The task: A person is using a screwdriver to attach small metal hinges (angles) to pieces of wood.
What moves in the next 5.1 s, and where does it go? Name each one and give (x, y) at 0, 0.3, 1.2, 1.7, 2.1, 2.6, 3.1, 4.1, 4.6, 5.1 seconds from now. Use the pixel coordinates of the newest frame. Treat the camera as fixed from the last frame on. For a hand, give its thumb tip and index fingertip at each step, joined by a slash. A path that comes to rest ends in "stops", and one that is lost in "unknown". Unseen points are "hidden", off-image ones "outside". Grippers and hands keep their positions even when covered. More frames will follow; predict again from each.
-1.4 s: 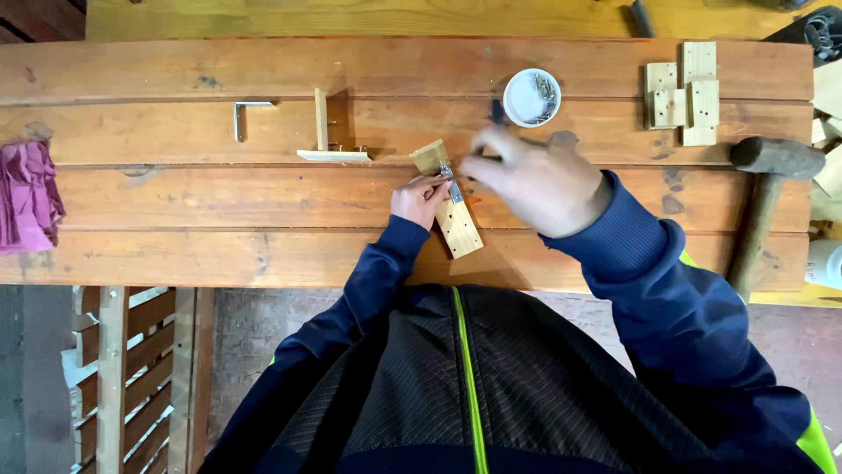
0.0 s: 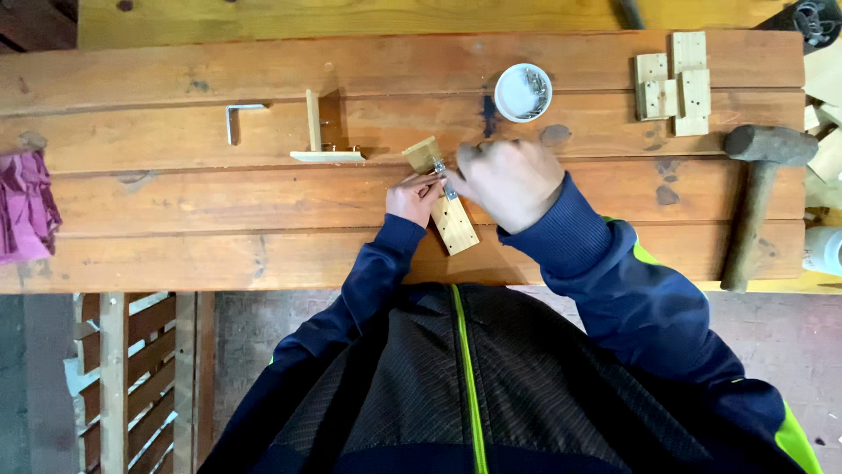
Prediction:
screwdriver with black and green handle: (463, 171) (486, 172) (545, 205) (544, 195) stops
wooden corner assembly with metal bracket: (442, 198) (440, 198) (439, 194) (431, 192) (428, 201) (433, 204) (376, 113) (310, 43) stops
left hand: (444, 178)/(439, 185) (443, 182)/(440, 179) (417, 191)/(404, 186) (428, 201)/(411, 187) (425, 211)/(408, 187) (442, 213)/(423, 208) (371, 154)/(348, 132) (296, 48)/(300, 51) (299, 56)/(303, 68) (290, 90)/(290, 88)
right hand: (457, 166)/(481, 175) (480, 175)/(518, 177) (483, 194)/(491, 183) (444, 195)/(460, 161) (432, 200)/(441, 167) (440, 206)/(445, 177) (423, 123)/(417, 100) (338, 40)/(338, 9) (347, 45)/(338, 13) (358, 173)/(360, 150)

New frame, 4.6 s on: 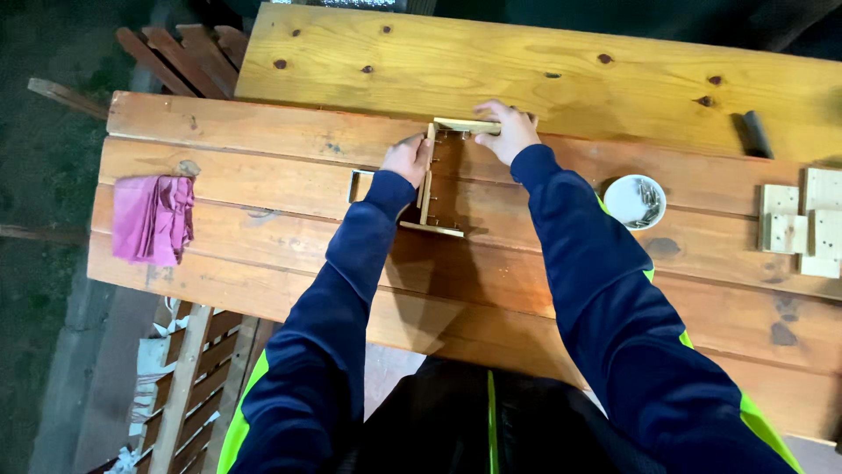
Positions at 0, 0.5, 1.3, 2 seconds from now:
left hand: (430, 141)/(429, 148) (417, 170)/(414, 165) (418, 191)/(413, 186) (418, 197)/(412, 191)
right hand: (475, 138)/(474, 112) (461, 253)/(468, 233) (462, 232)/(467, 228) (462, 230)/(468, 229)

